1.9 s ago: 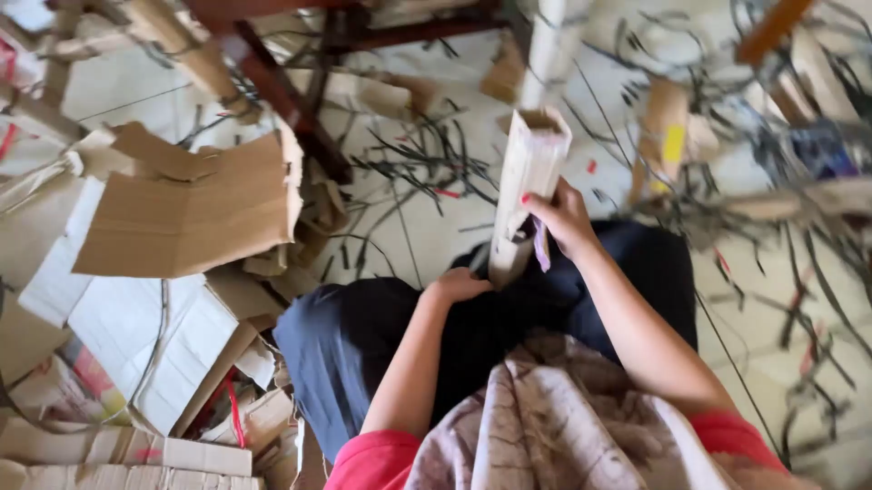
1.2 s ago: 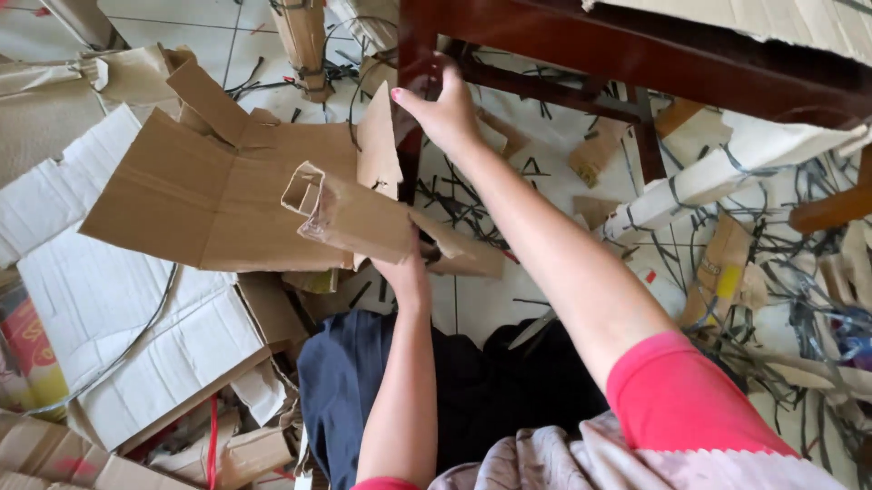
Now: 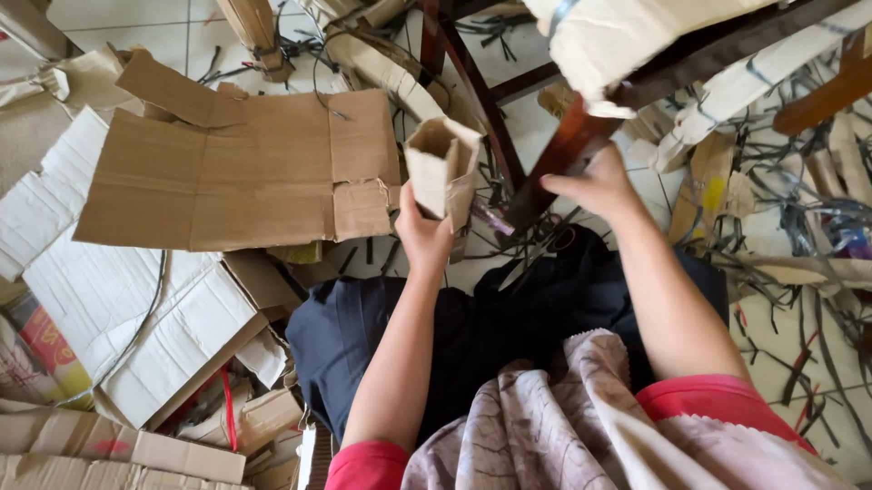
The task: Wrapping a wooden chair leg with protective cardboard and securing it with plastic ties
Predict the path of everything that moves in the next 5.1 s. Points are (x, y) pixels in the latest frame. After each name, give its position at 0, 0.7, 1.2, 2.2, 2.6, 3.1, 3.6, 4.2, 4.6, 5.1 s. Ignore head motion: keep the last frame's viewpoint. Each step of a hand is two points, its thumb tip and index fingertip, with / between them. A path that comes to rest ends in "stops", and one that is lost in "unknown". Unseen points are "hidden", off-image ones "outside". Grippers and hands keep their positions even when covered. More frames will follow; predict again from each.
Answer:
folded cardboard sleeve: (446, 177) (482, 158) (492, 129) (593, 147) (560, 153) (543, 157) (541, 172) (544, 170) (542, 160) (550, 161)
dark wooden chair: (599, 82) (614, 54) stops
short gray plastic tie: hidden hidden hidden hidden (616, 198) (616, 198) (588, 229) (638, 185) (626, 187) (632, 111)
left hand: (457, 199)/(424, 177) (489, 184)/(458, 169) (504, 210)/(457, 164) (597, 188)/(554, 121) (571, 185)/(555, 138) (557, 197)/(529, 132) (560, 202)/(549, 168) (557, 203)/(542, 157) (554, 195)/(546, 149) (568, 200)/(547, 143)
right hand: (546, 178)/(554, 157) (583, 152)/(603, 160) (445, 222)/(473, 144) (598, 169)/(627, 147) (575, 182)/(591, 152) (550, 178)/(559, 148) (600, 201)/(595, 198) (674, 169)/(672, 162) (640, 199)/(632, 167) (632, 131)/(613, 134)

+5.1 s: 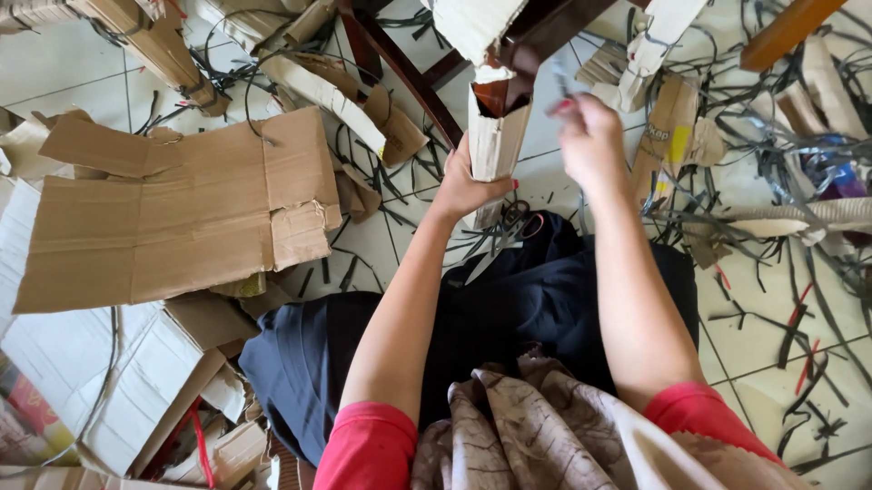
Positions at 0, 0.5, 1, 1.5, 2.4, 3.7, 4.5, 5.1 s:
folded cardboard sleeve: (495, 147) (517, 140) (532, 117) (476, 121) stops
short gray plastic tie: (563, 88) (490, 89) (546, 128) (550, 149) (547, 154) (506, 132) (506, 130) (492, 131)
left hand: (519, 185)/(491, 128) (480, 111)/(491, 69) (538, 138)/(540, 138) (533, 121)/(548, 139) (532, 152)/(537, 156) (521, 124)/(532, 123) (519, 121)/(531, 118) (511, 126)/(510, 122)
right hand: (567, 108)/(549, 114) (583, 117)/(595, 107) (569, 92)/(572, 74) (554, 160)/(568, 168) (568, 151)/(577, 177) (552, 167)/(544, 162) (544, 155)/(575, 134) (528, 137)/(519, 140)

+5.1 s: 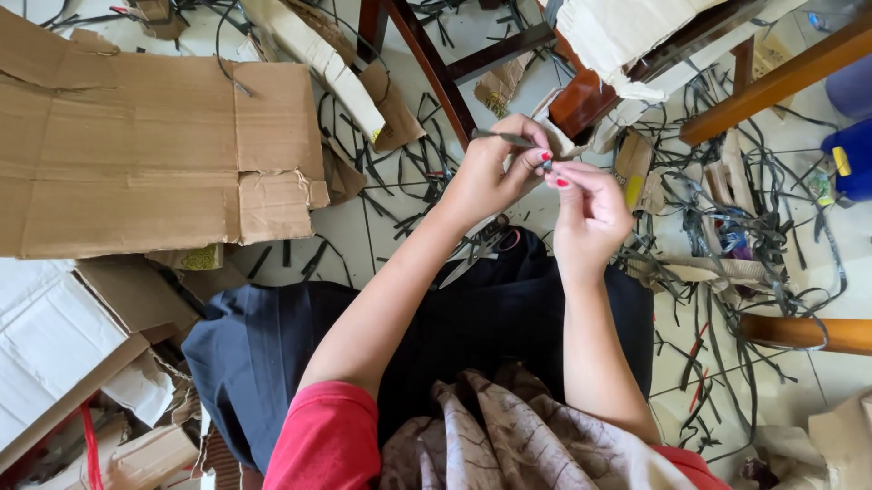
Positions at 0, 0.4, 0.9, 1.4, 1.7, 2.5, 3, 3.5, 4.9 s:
short gray plastic tie: (534, 152) (541, 152) (544, 156) (543, 154) (545, 158) (547, 171) (566, 185) (552, 168) (568, 162)
left hand: (554, 153)/(552, 149) (533, 160)/(550, 94) (533, 161)/(542, 169) (518, 141)/(521, 147) (504, 123)/(514, 130) (506, 128)/(512, 131) (538, 179)/(565, 167) (546, 153)/(548, 162) (542, 144)/(546, 110)
right hand: (563, 167)/(556, 168) (570, 158)/(545, 157) (561, 163)/(546, 169) (572, 162)/(570, 161) (582, 179)/(575, 183) (585, 199)/(575, 216) (576, 181)/(558, 182) (576, 176)/(566, 180) (551, 166)/(542, 169)

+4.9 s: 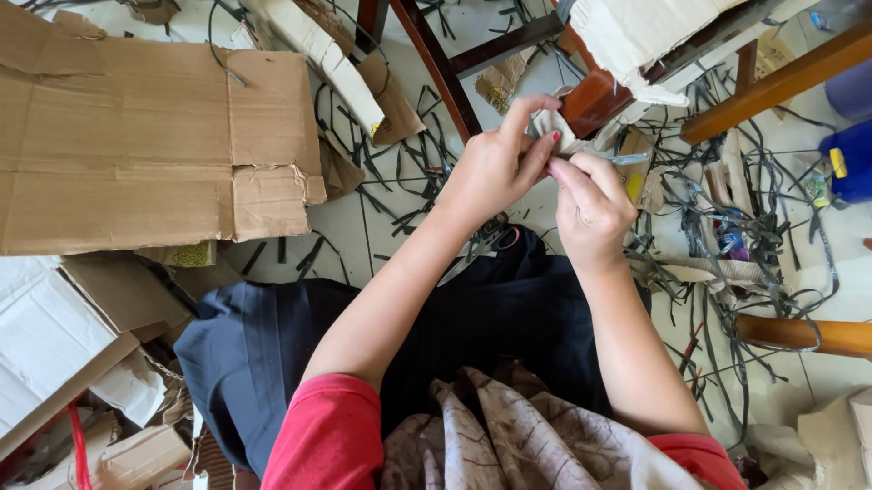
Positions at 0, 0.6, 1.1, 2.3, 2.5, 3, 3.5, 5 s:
short gray plastic tie: (572, 155) (547, 156) (547, 151) (536, 149) (532, 153) (533, 158) (535, 155) (527, 152)
scissors with dark handles: (484, 245) (484, 245) (484, 245) (484, 245) (484, 245) (482, 251) (536, 240) (520, 254)
left hand: (547, 137)/(552, 102) (525, 158)/(526, 150) (546, 157)/(543, 158) (525, 172)/(536, 169) (517, 180)/(527, 183) (525, 189)/(531, 190) (517, 178)/(520, 175) (432, 172)/(437, 169)
right hand: (555, 159)/(546, 162) (558, 159)/(547, 168) (548, 162)/(549, 167) (545, 203)/(534, 199) (517, 229)/(514, 224) (498, 228)/(497, 221) (554, 253)/(555, 228) (559, 289)/(530, 314)

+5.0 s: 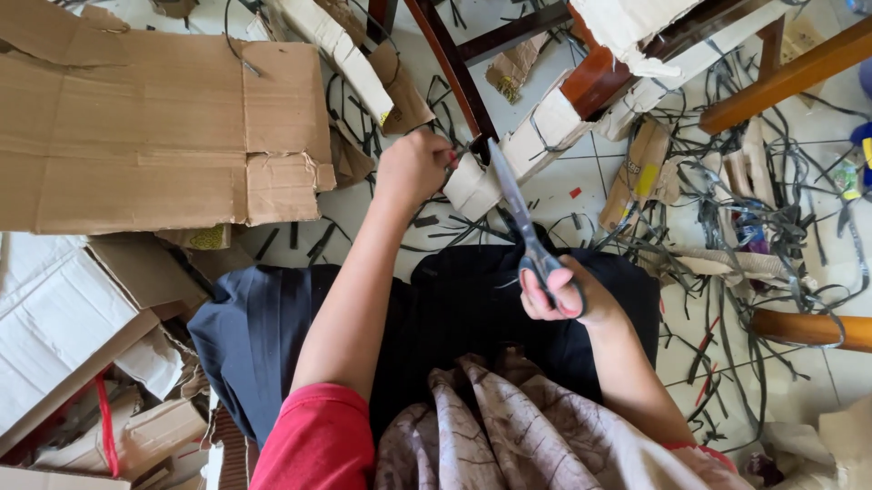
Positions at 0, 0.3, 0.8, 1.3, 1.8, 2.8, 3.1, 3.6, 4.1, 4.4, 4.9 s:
scissors with dark handles: (529, 234) (560, 218) (506, 265) (455, 286) (445, 280) (448, 273) stops
long gray plastic tie: hidden hidden hidden (407, 181) (406, 130) (571, 175) (576, 196) (633, 219) (585, 194) (578, 252) (550, 190)
left hand: (446, 160)/(450, 158) (487, 252)/(503, 192) (367, 164)/(384, 171) (419, 209)/(408, 179) (391, 115)/(409, 96) (529, 213)/(557, 109) (546, 228)/(558, 176) (560, 226)/(565, 235) (436, 192)/(435, 211) (584, 210)/(577, 110) (532, 200)/(537, 212)
right hand: (570, 276)/(541, 302) (560, 267)/(549, 296) (535, 283)/(528, 259) (470, 299)/(469, 281) (470, 278)/(465, 271) (614, 153)/(595, 164) (630, 152)/(626, 178) (707, 130)/(708, 178) (698, 146)/(682, 167) (623, 165)/(604, 180) (676, 167)/(667, 147)

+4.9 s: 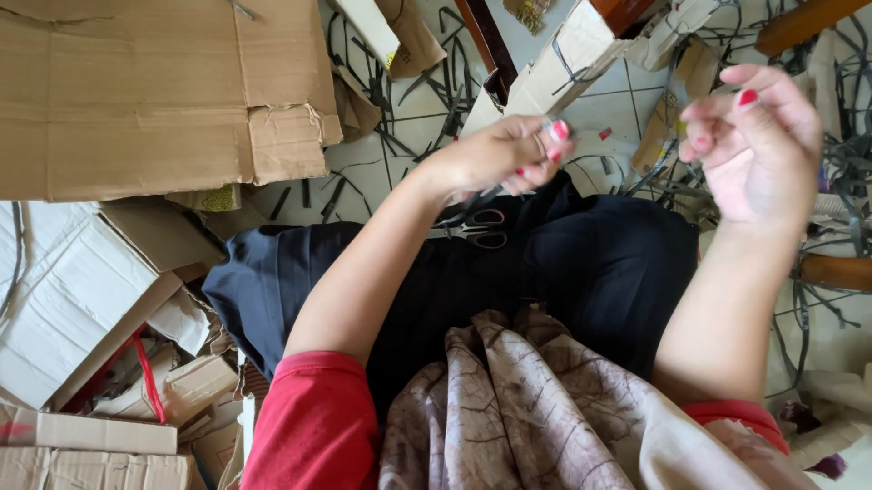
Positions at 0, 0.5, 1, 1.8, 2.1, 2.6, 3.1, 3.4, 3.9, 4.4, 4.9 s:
scissors with dark handles: (463, 230) (458, 240) (535, 243) (540, 175) (517, 169) (480, 189) (602, 101) (637, 86) (639, 161) (494, 182) (469, 189)
long gray plastic tie: (579, 136) (555, 80) (466, 24) (487, 99) (419, 9) (401, 71) (453, 107) (519, 91) (460, 54) (455, 35) (451, 10)
left hand: (558, 149)/(563, 163) (524, 102)/(521, 139) (447, 60)/(448, 96) (461, 106)/(476, 123) (419, 41)/(424, 59) outside/(331, 1) (430, 29)/(432, 15) (535, 137)/(527, 132) (474, 45)/(486, 68) (479, 45)/(486, 41) (465, 35)/(473, 29)
right hand: (740, 100)/(730, 74) (488, 235)/(484, 230) (536, 256)/(536, 243) (636, 205)/(547, 241) (546, 198)/(538, 216) (465, 204)/(487, 195) (537, 109)/(561, 123) (555, 112)/(584, 106) (596, 201)/(604, 186) (604, 178)/(514, 225) (593, 173)/(511, 236)

